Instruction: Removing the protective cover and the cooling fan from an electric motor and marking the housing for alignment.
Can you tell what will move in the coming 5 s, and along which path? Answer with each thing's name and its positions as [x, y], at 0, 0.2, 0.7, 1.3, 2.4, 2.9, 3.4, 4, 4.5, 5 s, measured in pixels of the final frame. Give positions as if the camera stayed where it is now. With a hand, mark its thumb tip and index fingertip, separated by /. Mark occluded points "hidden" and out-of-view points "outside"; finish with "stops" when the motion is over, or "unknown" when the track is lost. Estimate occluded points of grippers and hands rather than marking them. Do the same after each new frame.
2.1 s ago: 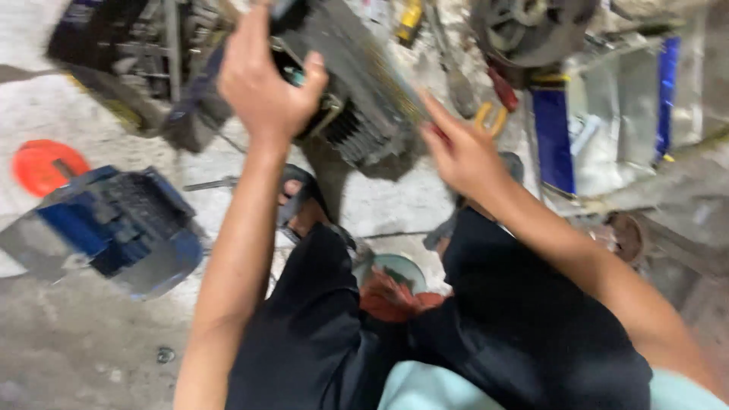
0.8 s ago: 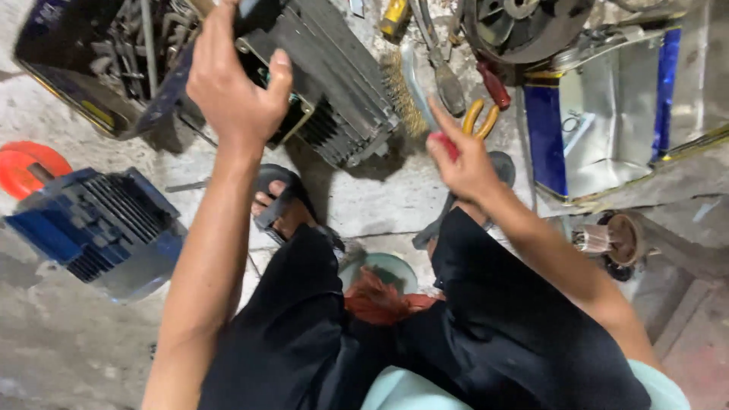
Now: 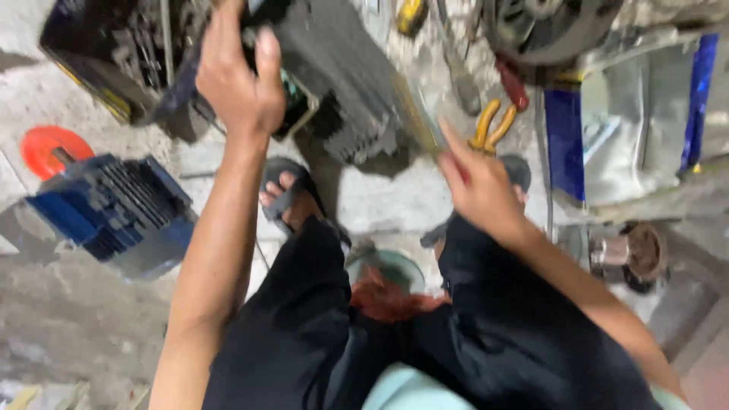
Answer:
dark grey finned electric motor: [330, 77] [314, 60] [313, 52] [306, 58] [308, 39] [302, 75] [300, 80] [294, 77] [292, 82] [305, 82]
wire brush with red handle: [431, 131] [423, 127] [356, 83] [340, 116] [351, 107] [313, 83] [331, 101] [297, 94] [314, 79] [318, 106]
left hand: [261, 30]/outside [212, 26]/outside [228, 18]/outside [223, 49]/[217, 3] [231, 45]/[233, 5] [217, 55]/[228, 15] [207, 56]/[220, 17] [204, 65]/[219, 22] [223, 51]/[225, 19] [221, 50]/[223, 14]
right hand: [442, 153]/[441, 113] [441, 165]/[437, 119] [371, 111]/[350, 48] [376, 146]/[348, 93] [383, 145]/[362, 99] [346, 126]/[326, 69] [359, 138]/[343, 83] [336, 150]/[317, 91] [346, 124]/[325, 67] [361, 153]/[328, 95]

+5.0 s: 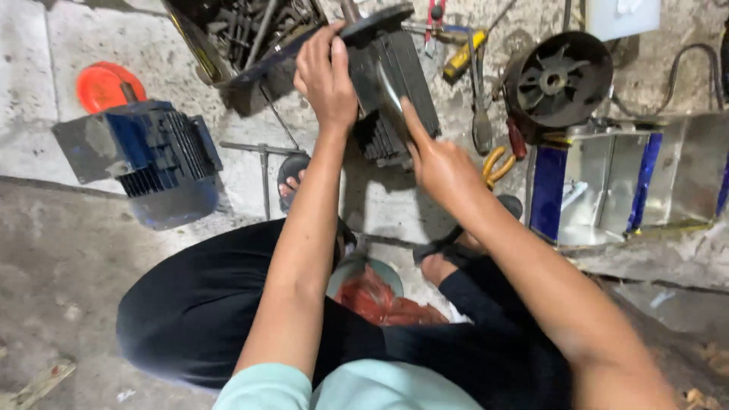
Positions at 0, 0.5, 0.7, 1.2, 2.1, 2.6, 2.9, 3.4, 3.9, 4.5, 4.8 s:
dark grey finned electric motor: [390, 85] [391, 75] [400, 76] [392, 80] [370, 79] [374, 74] [362, 85] [360, 88] [375, 98] [381, 101] [379, 93]
wire brush with red handle: [395, 105] [393, 103] [389, 74] [372, 65] [477, 34] [410, 27] [448, 68] [422, 64] [441, 138] [425, 129] [408, 96]
left hand: [342, 44]/[348, 21] [333, 40]/[347, 17] [332, 37]/[347, 12] [330, 42]/[332, 9] [336, 41]/[341, 20] [325, 43]/[336, 15] [326, 42]/[331, 18] [325, 41]/[338, 17] [357, 55]/[341, 23] [350, 48]/[340, 16] [335, 45]/[333, 13]
right hand: [415, 149]/[406, 98] [411, 135]/[413, 92] [403, 110]/[409, 66] [388, 115]/[390, 65] [509, 42]/[472, 18] [451, 56]/[426, 30] [465, 94]/[459, 61] [409, 107]/[413, 60] [430, 179]/[440, 140] [419, 173]/[434, 132] [411, 147]/[416, 101]

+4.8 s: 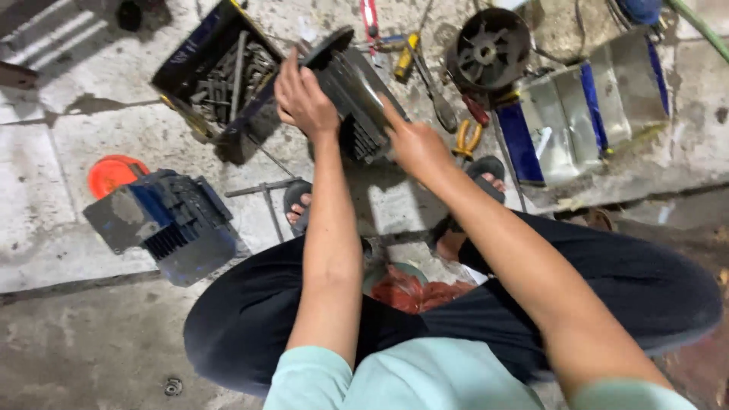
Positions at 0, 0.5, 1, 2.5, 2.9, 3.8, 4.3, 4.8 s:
dark grey finned electric motor: [353, 97] [364, 102] [369, 102] [352, 78] [352, 78] [368, 94] [371, 98] [372, 99]
wire brush with red handle: [376, 108] [391, 113] [428, 106] stops
white paint marker: [543, 141] [543, 141] hidden [466, 103] [538, 76] [432, 143] stops
white marker cap: hidden hidden hidden [424, 105] [406, 140] [367, 91] stops
left hand: [307, 77]/[298, 55] [327, 63]/[308, 57] [337, 52]/[327, 30] [435, 106]/[431, 98] [401, 134]/[402, 154] [393, 101]/[363, 88] stops
right hand: [392, 136]/[384, 99] [412, 136]/[403, 107] [509, 121]/[496, 110] [447, 84]/[445, 91] [525, 52]/[514, 65] [410, 131]/[416, 124] [404, 129]/[410, 123] [404, 130]/[409, 125]

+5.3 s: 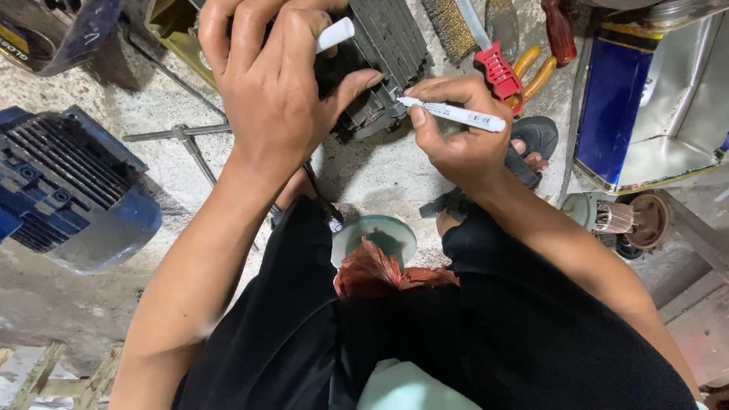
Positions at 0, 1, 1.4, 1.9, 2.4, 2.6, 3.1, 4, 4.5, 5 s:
white paint marker: [453, 112] [456, 106] [456, 112] [456, 108] [470, 107] [467, 119] [457, 120] stops
left hand: [393, 69]/[329, 3] [388, 75]/[321, 8] [387, 73]/[319, 21] [387, 76]/[319, 22] [388, 73]/[319, 11] [386, 74]/[324, 9] [385, 74]/[322, 7] [388, 76]/[324, 31] [388, 74]/[319, 3] [390, 76]/[323, 17]
right hand: [412, 107]/[425, 98] [418, 101]/[431, 92] [417, 103]/[427, 96] [417, 101]/[429, 94] [433, 103]/[443, 91] [431, 110]/[447, 101] [422, 111]/[438, 106] stops

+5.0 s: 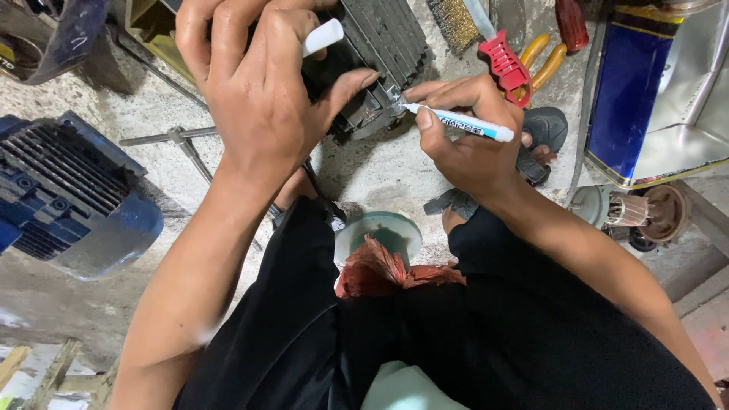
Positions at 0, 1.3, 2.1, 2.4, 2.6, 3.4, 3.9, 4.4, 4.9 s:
dark grey finned electric motor: [344, 57] outside outside outside outside outside outside [213, 2] outside
white paint marker: [460, 122] outside [294, 37] [283, 45] [281, 46] [289, 53] [287, 50] [294, 72] [281, 56]
white marker cap: [323, 36] outside [39, 24] [46, 33] [44, 32] [46, 32] [40, 28] [49, 33] [45, 31]
left hand: [382, 77]/[309, 16] outside [137, 23]/[95, 25] [139, 36]/[95, 31] [139, 35]/[94, 29] [142, 39]/[94, 30] [135, 36]/[90, 29] [145, 40]/[98, 32] [139, 35]/[91, 31]
right hand: [423, 108]/[434, 108] outside [263, 41]/[274, 32] [250, 46]/[259, 39] [249, 49]/[260, 41] [257, 54]/[262, 48] [254, 52]/[261, 42] [263, 77]/[269, 72] [246, 63]/[260, 48]

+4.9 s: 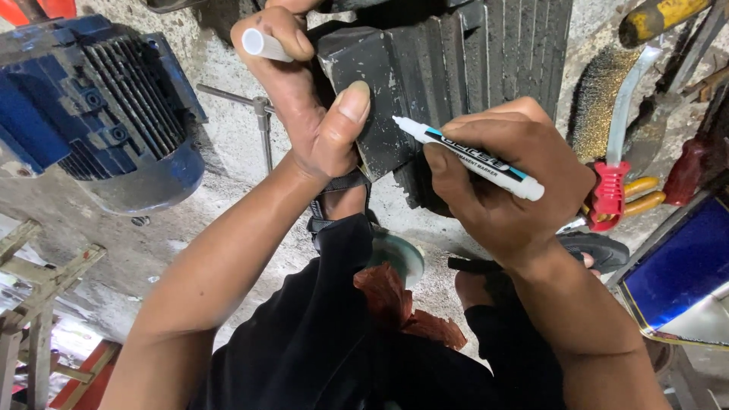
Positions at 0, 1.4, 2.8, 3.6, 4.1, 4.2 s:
white paint marker: [470, 157] [482, 162] [579, 69] [584, 49] [593, 48] [624, 51]
white marker cap: [264, 44] [266, 43] [279, 43] [287, 33] [291, 34] [296, 38]
left hand: [355, 89]/[301, 54] [355, 89]/[304, 53] [370, 81]/[313, 51] [383, 78]/[324, 46] [387, 79]/[328, 50] [392, 80]/[332, 50]
right hand: [431, 146]/[449, 136] [453, 144]/[461, 137] [543, 43]/[582, 38] [551, 32]/[590, 16] [567, 30]/[603, 18] [611, 22]/[640, 16]

